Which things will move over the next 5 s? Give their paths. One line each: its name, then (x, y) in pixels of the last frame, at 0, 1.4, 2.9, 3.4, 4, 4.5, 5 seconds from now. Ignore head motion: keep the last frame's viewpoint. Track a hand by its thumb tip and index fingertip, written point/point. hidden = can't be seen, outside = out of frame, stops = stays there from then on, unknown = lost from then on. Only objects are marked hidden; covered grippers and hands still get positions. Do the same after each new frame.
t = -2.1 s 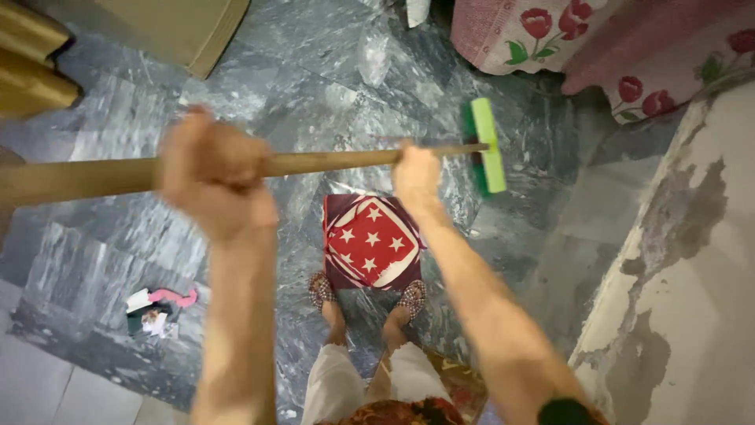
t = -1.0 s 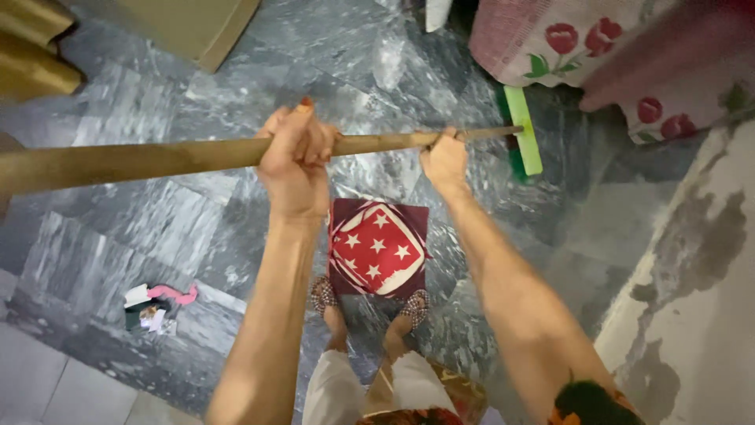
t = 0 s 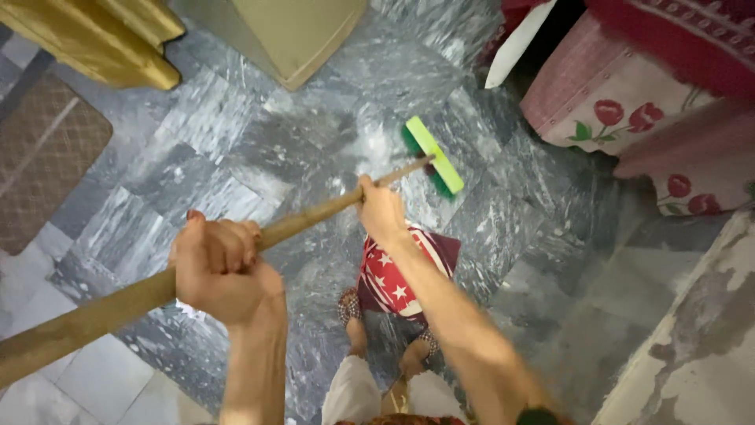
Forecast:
green broom with wooden handle: (330, 208) (271, 226) (385, 289) (336, 284) (315, 286) (313, 280) (433, 211)
left hand: (192, 223)/(214, 264) (110, 228)/(124, 279) (392, 311)/(379, 340) (324, 315)/(309, 333) (298, 323)/(288, 339) (296, 306)/(278, 325) (445, 202)/(435, 233)
right hand: (359, 199)/(362, 189) (318, 215)/(319, 206) (387, 274)/(398, 251) (354, 265)/(356, 244) (337, 269)/(344, 246) (333, 259)/(343, 244) (428, 210)/(437, 194)

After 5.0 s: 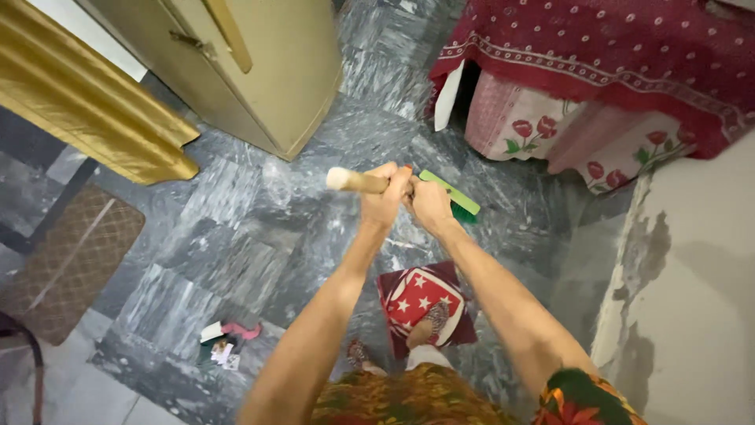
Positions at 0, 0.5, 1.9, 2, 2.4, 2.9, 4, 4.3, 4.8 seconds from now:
green broom with wooden handle: (407, 189) (476, 132) outside outside outside outside (544, 2) stops
left hand: (408, 171)/(407, 190) (498, 101)/(479, 122) outside outside outside outside (572, 164)/(608, 136) (568, 210)/(608, 185) (532, 229)/(580, 211)
right hand: (406, 197)/(410, 187) (460, 152)/(463, 148) (526, 47)/(547, 33) (527, 42)/(539, 36) (526, 59)/(541, 49) (523, 29)/(548, 11) (596, 186)/(654, 164) (595, 245)/(659, 234) (552, 286)/(611, 296)

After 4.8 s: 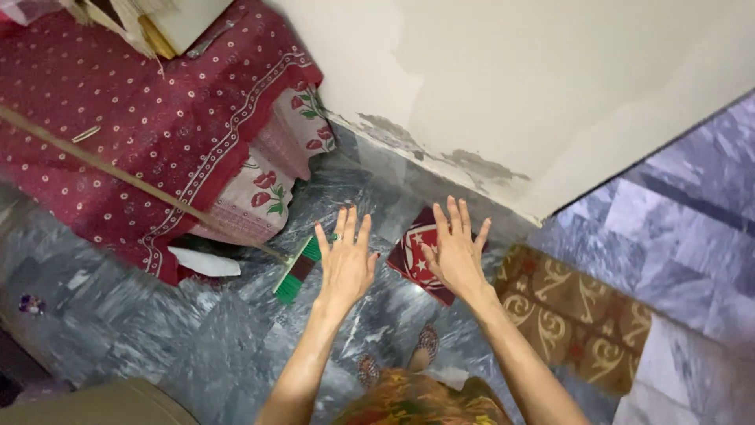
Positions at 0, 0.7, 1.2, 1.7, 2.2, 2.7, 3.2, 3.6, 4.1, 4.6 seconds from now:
left hand: (373, 256)/(365, 217) (444, 314)/(452, 272) (612, 371)/(636, 332) (692, 353)/(720, 313) outside outside outside outside outside outside
right hand: (426, 247)/(439, 207) (505, 330)/(539, 294) (671, 408)/(727, 383) outside outside outside outside outside outside outside

